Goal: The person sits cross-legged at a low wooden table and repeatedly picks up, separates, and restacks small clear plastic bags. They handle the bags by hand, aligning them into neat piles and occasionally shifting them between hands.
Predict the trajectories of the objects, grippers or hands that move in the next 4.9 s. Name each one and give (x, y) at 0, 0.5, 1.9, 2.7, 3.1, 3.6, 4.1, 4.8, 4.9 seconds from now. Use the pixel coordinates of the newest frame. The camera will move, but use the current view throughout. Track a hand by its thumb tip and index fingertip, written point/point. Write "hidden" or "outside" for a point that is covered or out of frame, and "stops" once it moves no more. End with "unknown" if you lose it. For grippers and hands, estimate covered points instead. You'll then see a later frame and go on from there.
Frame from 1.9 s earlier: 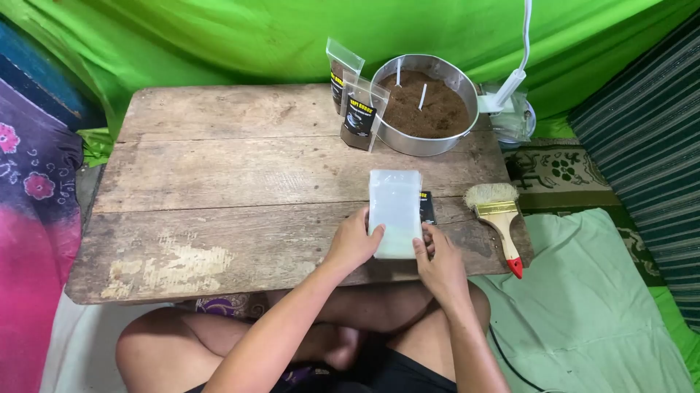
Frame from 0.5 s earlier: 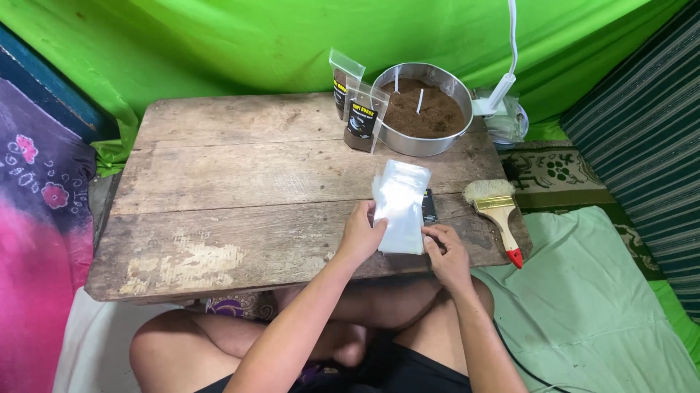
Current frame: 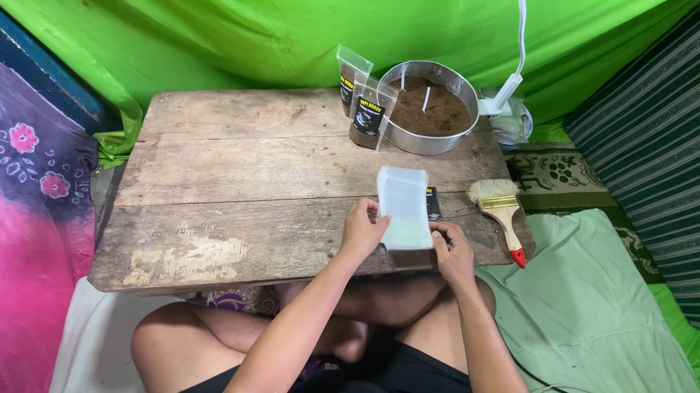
bunch of clear plastic bags: (404, 207) (409, 203) (403, 204) (355, 244) (377, 247) (356, 251) (370, 255) (357, 255) (349, 253)
stack of shiny clear plastic bags: hidden hidden hidden hidden (277, 208) (256, 202) stops
left hand: (388, 218)/(378, 209) (394, 219)/(381, 198) (379, 215)/(375, 202) (319, 245)/(315, 242) (277, 235)/(262, 211) (329, 262)/(320, 240) (242, 213)/(261, 209) (328, 233)/(317, 223) (335, 254)/(317, 242)
right hand: (438, 232)/(430, 225) (432, 235)/(428, 224) (446, 228)/(457, 202) (376, 256)/(375, 250) (386, 262)/(387, 254) (367, 266)/(364, 257) (380, 265)/(375, 258) (366, 266)/(361, 258) (362, 258)/(360, 255)

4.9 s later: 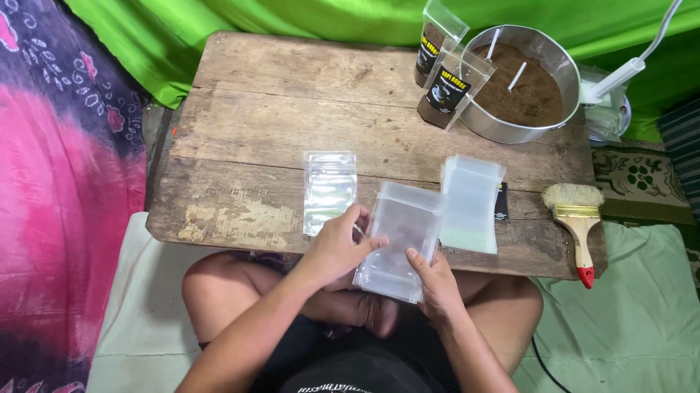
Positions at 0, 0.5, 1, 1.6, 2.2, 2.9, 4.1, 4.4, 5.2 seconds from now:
bunch of clear plastic bags: (399, 241) (397, 235) (417, 233) (408, 236) (421, 240) (402, 242) (403, 239) (411, 241) (399, 237)
left hand: (388, 243)/(369, 224) (376, 232)/(362, 226) (314, 194)/(293, 170) (337, 204)/(341, 203) (341, 184)/(353, 186) (364, 217)/(361, 219) (345, 208)/(345, 204) (258, 155)/(263, 154) (374, 246)/(367, 243)
right hand: (411, 248)/(408, 243) (421, 247)/(425, 230) (437, 244)/(442, 229) (426, 245)/(432, 230) (436, 247)/(442, 234) (421, 245)/(422, 237) (423, 244)/(428, 234) (435, 245)/(440, 234) (420, 241)/(426, 236)

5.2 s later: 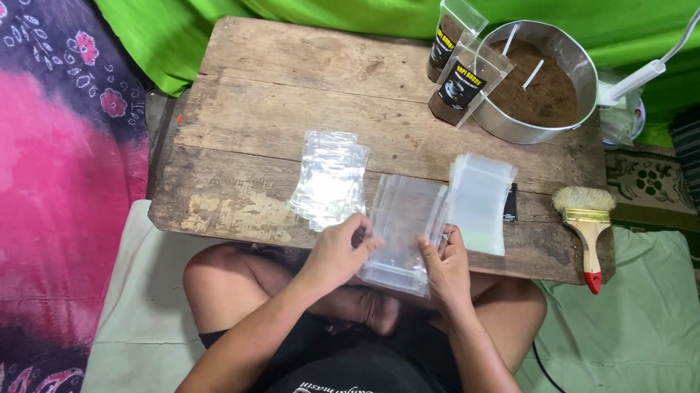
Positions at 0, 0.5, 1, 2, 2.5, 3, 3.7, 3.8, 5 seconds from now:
bunch of clear plastic bags: (402, 234) (406, 241) (397, 260) (408, 238) (410, 238) (392, 234) (409, 235) (408, 235) (409, 247)
left hand: (377, 241)/(370, 238) (349, 219)/(350, 224) (389, 217)/(387, 226) (344, 225)/(346, 225) (325, 178)/(311, 164) (366, 231)/(365, 232) (308, 168)/(293, 156) (310, 173)/(287, 139) (301, 160)/(298, 152)
right hand: (424, 238)/(430, 232) (420, 250)/(426, 234) (398, 264)/(406, 245) (413, 241)/(422, 228) (425, 247)/(432, 230) (415, 246)/(418, 236) (425, 246)/(431, 233) (424, 246)/(432, 235) (425, 248)/(422, 239)

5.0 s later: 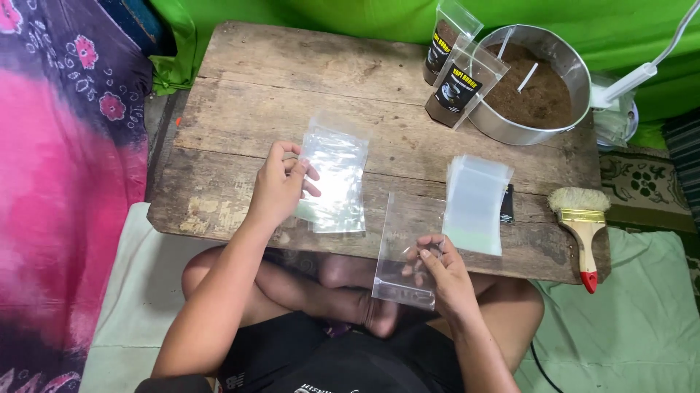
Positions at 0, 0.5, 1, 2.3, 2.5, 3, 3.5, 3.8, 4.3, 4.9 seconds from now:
bunch of clear plastic bags: hidden hidden hidden (473, 200) (464, 219) (407, 270) (418, 257) (410, 243) (412, 222) (399, 221)
left hand: (302, 162)/(300, 155) (308, 169)/(303, 154) (316, 182)/(314, 155) (442, 208)/(438, 202) (437, 220)/(433, 215) (378, 275)/(368, 259) (310, 195)/(301, 176) (300, 184)/(298, 184) (321, 191)/(305, 175) (321, 192)/(311, 176)
right hand: (425, 250)/(422, 242) (424, 250)/(422, 239) (449, 239)/(450, 220) (489, 236)/(497, 217) (510, 250)/(516, 225) (415, 279)/(407, 267) (426, 267)/(422, 259) (418, 253)/(414, 246) (418, 222)/(421, 222) (404, 223)/(408, 225)

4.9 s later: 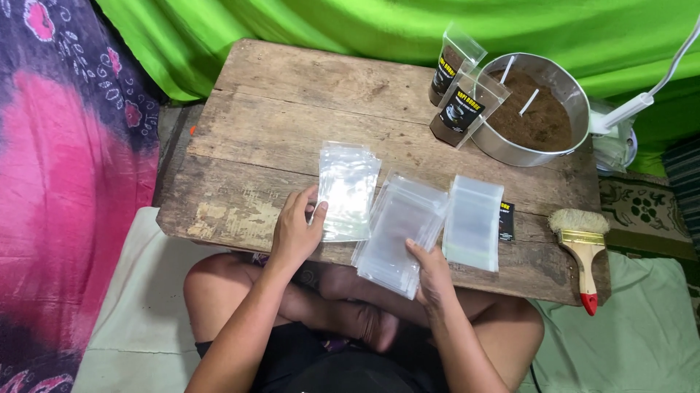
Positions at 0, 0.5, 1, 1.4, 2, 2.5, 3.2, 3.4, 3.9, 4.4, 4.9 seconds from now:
stack of shiny clear plastic bags: (347, 192) (347, 192) (351, 192) (346, 204) (342, 205) (346, 208) (354, 208) (358, 204) (360, 203) (352, 209) (356, 210)
bunch of clear plastic bags: (400, 235) (481, 229) (474, 225) stops
left hand: (325, 204)/(316, 188) (323, 201)/(309, 185) (331, 194)/(315, 176) (324, 205)/(326, 192) (316, 213)/(286, 160) (323, 226)/(315, 196) (327, 216)/(324, 204) (328, 219)/(322, 202) (321, 219)/(318, 203) (330, 221)/(321, 211) (328, 223)/(317, 216)
right hand: (406, 237)/(409, 239) (485, 236)/(500, 224) (353, 240)/(366, 209) (376, 244)/(389, 211) (381, 227)/(382, 205) (366, 235)/(386, 192) (384, 220)/(392, 207) (382, 223)/(391, 210) (386, 222)/(396, 204) (366, 215)/(368, 176) (385, 220)/(396, 169)

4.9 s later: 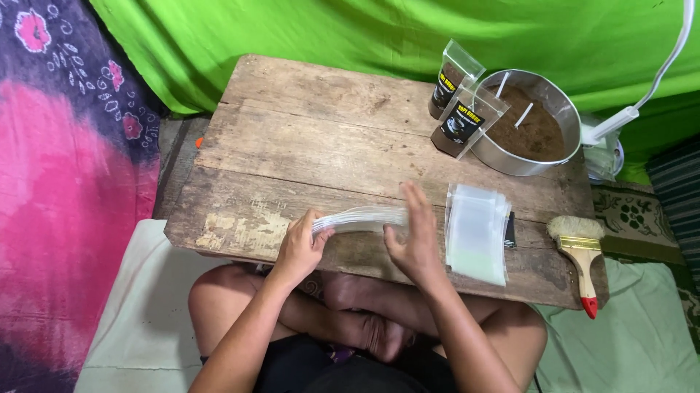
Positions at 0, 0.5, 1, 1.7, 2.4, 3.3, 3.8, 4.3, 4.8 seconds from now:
stack of shiny clear plastic bags: (363, 218) (361, 213) (353, 207) (357, 198) stops
bunch of clear plastic bags: (477, 233) (477, 233) (477, 233) (477, 233) (481, 222) (440, 271) (434, 276) (427, 268) (421, 262)
left hand: (335, 231)/(324, 225) (327, 226)/(324, 216) (322, 252)/(324, 257) (434, 241)/(432, 229) (447, 224)/(441, 219) (346, 181)/(341, 146) (344, 175)/(348, 162) (365, 202)/(367, 190) (387, 275)/(381, 252)
right hand: (392, 228)/(402, 178) (387, 215)/(389, 200) (361, 180)/(347, 166) (506, 256)/(510, 238) (500, 252)/(503, 236) (448, 280)/(438, 269) (442, 286)/(433, 273) (434, 276)/(427, 263) (439, 277)/(433, 254)

